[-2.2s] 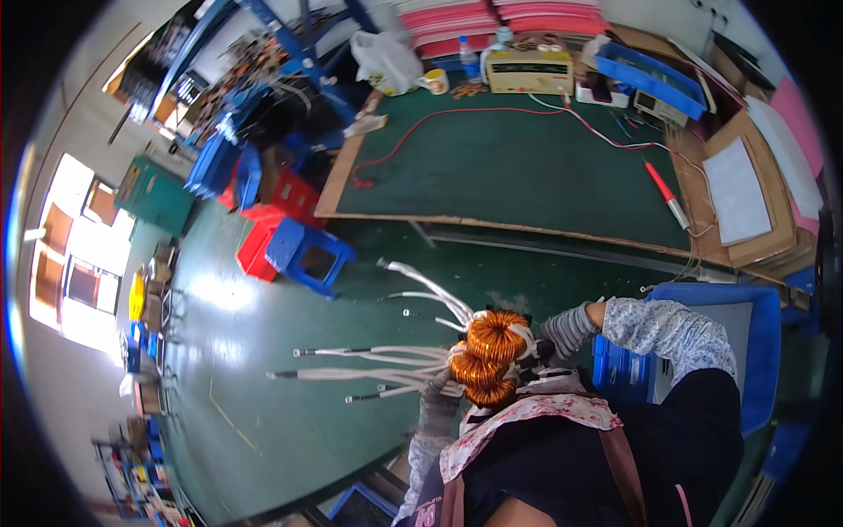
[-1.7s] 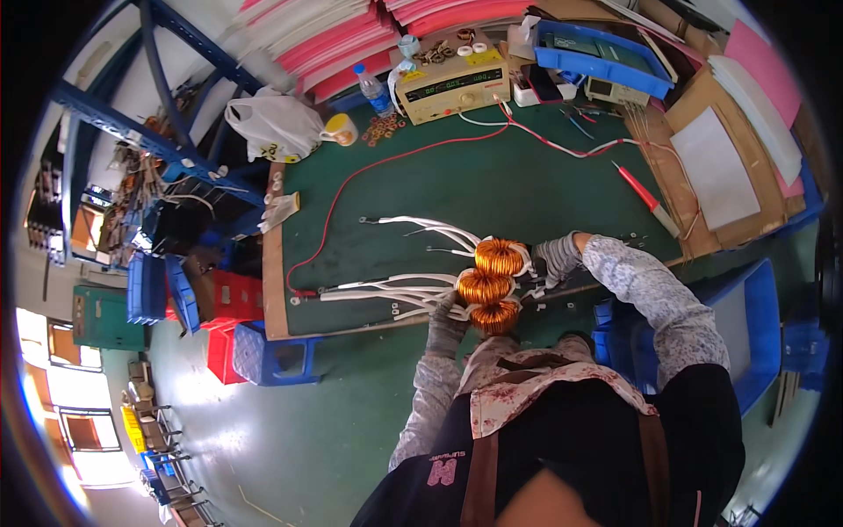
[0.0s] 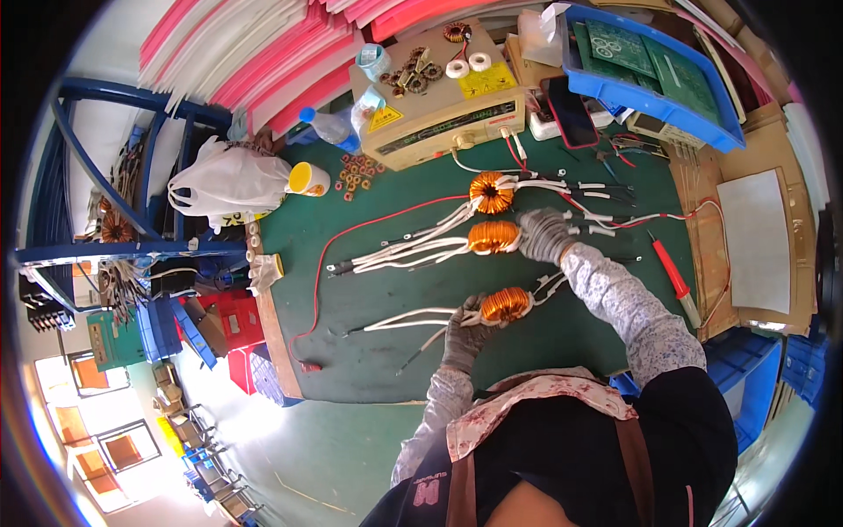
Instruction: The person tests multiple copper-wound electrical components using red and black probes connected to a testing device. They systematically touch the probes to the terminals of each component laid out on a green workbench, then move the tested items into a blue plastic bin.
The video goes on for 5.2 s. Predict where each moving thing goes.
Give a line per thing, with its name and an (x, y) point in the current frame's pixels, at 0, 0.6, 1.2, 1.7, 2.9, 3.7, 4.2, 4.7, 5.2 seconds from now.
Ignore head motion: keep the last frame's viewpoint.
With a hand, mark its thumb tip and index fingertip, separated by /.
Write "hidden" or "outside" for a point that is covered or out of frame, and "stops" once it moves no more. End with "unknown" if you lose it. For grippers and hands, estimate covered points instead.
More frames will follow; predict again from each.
copper toroidal coil with white leads: (494, 237) (698, 406) stops
copper toroidal coil with white leads: (504, 306) (508, 259) (491, 228) hidden hidden hidden hidden (693, 424) (693, 424)
left hand: (460, 310)/(474, 299) (461, 258)/(480, 256) (444, 236)/(458, 228) (543, 421)/(545, 418) (664, 526)/(664, 526) outside outside unknown
right hand: (523, 237)/(524, 228) (576, 292)/(580, 275) (542, 441)/(545, 430) (533, 491)/(539, 483) outside outside outside outside outside

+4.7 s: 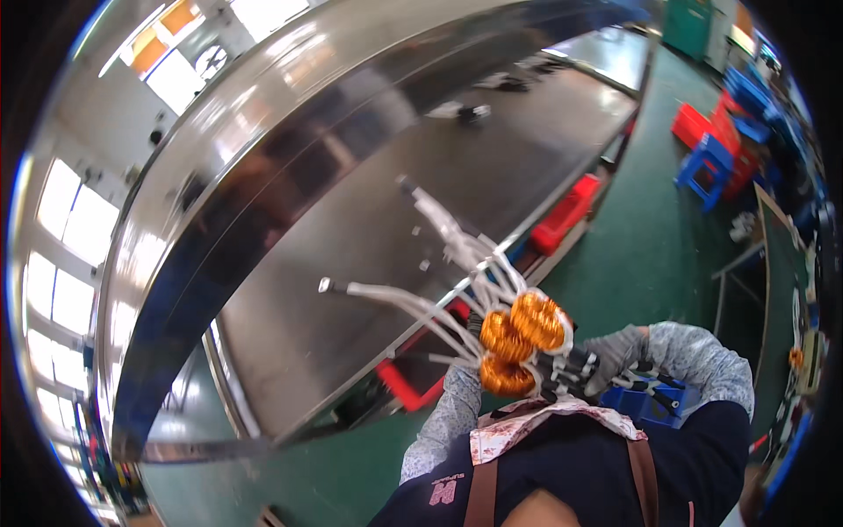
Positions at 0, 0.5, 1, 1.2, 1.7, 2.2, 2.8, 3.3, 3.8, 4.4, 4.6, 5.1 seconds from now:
copper toroidal coil with white leads: (537, 320) (611, 326) (606, 347) (615, 344) (745, 353) (735, 423) (743, 443) stops
copper toroidal coil with white leads: (507, 336) (579, 328) (575, 340) (589, 335) (729, 339) (731, 407) (730, 426) (728, 419) (720, 413) (729, 418) stops
copper toroidal coil with white leads: (506, 374) (570, 369) (552, 373) (563, 362) (706, 361) (711, 416) (718, 430) (714, 423) (700, 426) stops
right hand: (594, 393)/(564, 382) (603, 408)/(595, 396) (592, 415)/(591, 407) (583, 413)/(584, 410) (704, 417)/(702, 415) (696, 466)/(695, 466) (710, 456)/(718, 450) (713, 441)/(719, 439) (701, 441)/(702, 450) (700, 451)/(706, 452) (718, 474)/(720, 473) (710, 479)/(719, 482)

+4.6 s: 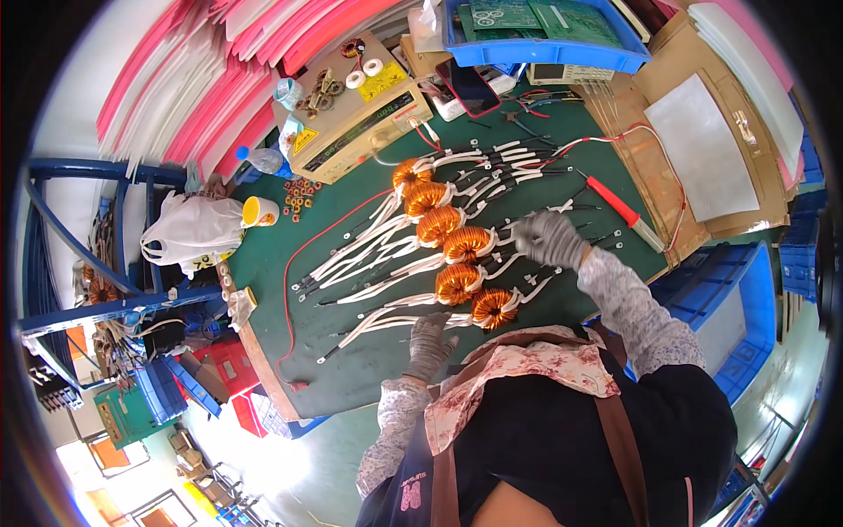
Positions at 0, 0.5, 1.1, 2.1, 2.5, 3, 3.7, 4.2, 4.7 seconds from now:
left hand: (455, 338)/(449, 312) (452, 330)/(445, 306) (451, 329)/(445, 308) (442, 331)/(436, 312) (428, 331)/(423, 317) (423, 334)/(416, 322) (389, 345)/(385, 325) (416, 344)/(409, 324) (368, 347)/(362, 329)
right hand: (525, 246)/(519, 235) (521, 206)/(512, 182) (521, 197)/(514, 177) (576, 175)/(578, 145) (602, 234)/(599, 223) (550, 278)/(542, 258) (556, 249)/(558, 235) (590, 255)/(580, 236) (533, 291)/(522, 276)

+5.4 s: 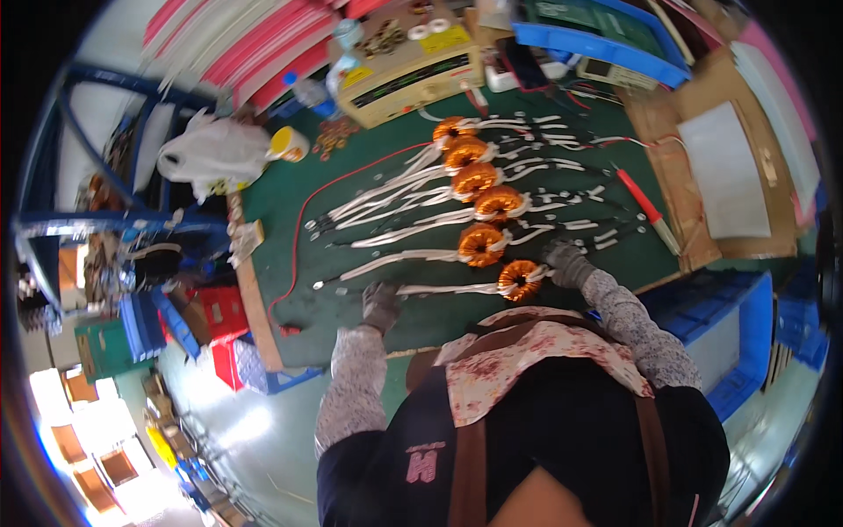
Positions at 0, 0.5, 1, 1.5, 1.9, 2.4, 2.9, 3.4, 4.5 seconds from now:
long red test probe with grey handle: (647, 209) (637, 201) (698, 208) (395, 335) (437, 341) (439, 339) (436, 341) (439, 340) (399, 293)
small red test clip on red wire: (288, 329) (288, 329) (288, 329) (293, 328) (312, 319) (320, 318) (319, 317) (320, 318) (307, 301)
left hand: (396, 306)/(400, 287) (386, 318)/(378, 294) (321, 334)/(308, 316) (306, 335)/(297, 321) (331, 318)/(328, 306) (343, 315)/(342, 304) (339, 318)/(338, 306) (340, 318)/(340, 307) (325, 301)/(323, 291)
right hand: (551, 273)/(543, 258) (653, 228)/(662, 212) (725, 231)/(726, 220) (444, 363)/(438, 329) (464, 375)/(476, 350) (468, 374)/(478, 350) (465, 377)/(475, 352) (468, 376)/(477, 352) (426, 324)/(435, 302)

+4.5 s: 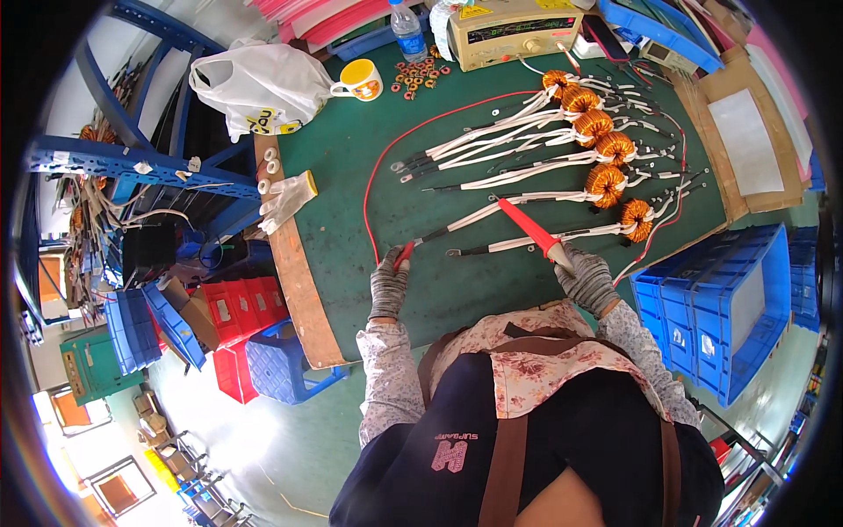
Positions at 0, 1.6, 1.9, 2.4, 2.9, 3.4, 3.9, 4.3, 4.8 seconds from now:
long red test probe with grey handle: (535, 232) (544, 205) (542, 202) (542, 203) (541, 204) (541, 203) (533, 201) stops
small red test clip on red wire: (404, 252) (415, 200) (421, 206) (419, 205) (419, 207) (418, 207) (397, 192) (400, 199) (400, 201)
left hand: (405, 261)/(399, 249) (412, 206)/(408, 198) (418, 213)/(415, 205) (417, 212)/(414, 204) (417, 212)/(414, 204) (418, 213)/(414, 205) (394, 201)/(390, 191) (397, 206)/(395, 196) (398, 208)/(396, 198)
right hand: (561, 268)/(566, 244) (567, 240)/(575, 222) (566, 233)/(572, 218) (566, 232)/(573, 218) (565, 235)/(574, 219) (566, 235)/(573, 223) (558, 235)/(563, 219) stops

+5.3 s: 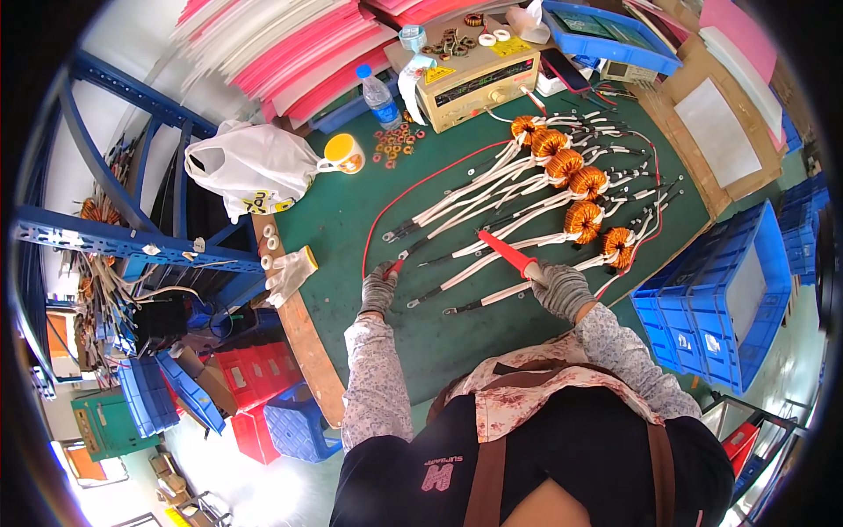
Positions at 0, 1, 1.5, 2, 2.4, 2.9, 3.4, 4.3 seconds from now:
long red test probe with grey handle: (512, 257) (527, 227) (527, 229) (526, 233) (531, 225) (529, 227) (520, 210) (515, 201)
small red test clip on red wire: (395, 267) (388, 257) (390, 254) (389, 256) (387, 259) (390, 258) (379, 253) (383, 248)
left hand: (395, 272)/(392, 263) (386, 260)/(382, 250) (389, 260)/(385, 252) (390, 260)/(386, 253) (386, 262)/(383, 255) (388, 262)/(384, 254) (380, 259)/(375, 249) (382, 251)/(379, 244)
right hand: (537, 284)/(542, 272) (552, 261)/(560, 249) (552, 261)/(560, 252) (553, 263)/(558, 253) (558, 255)/(563, 244) (559, 255)/(562, 242) (551, 238)/(553, 227) (543, 226)/(545, 214)

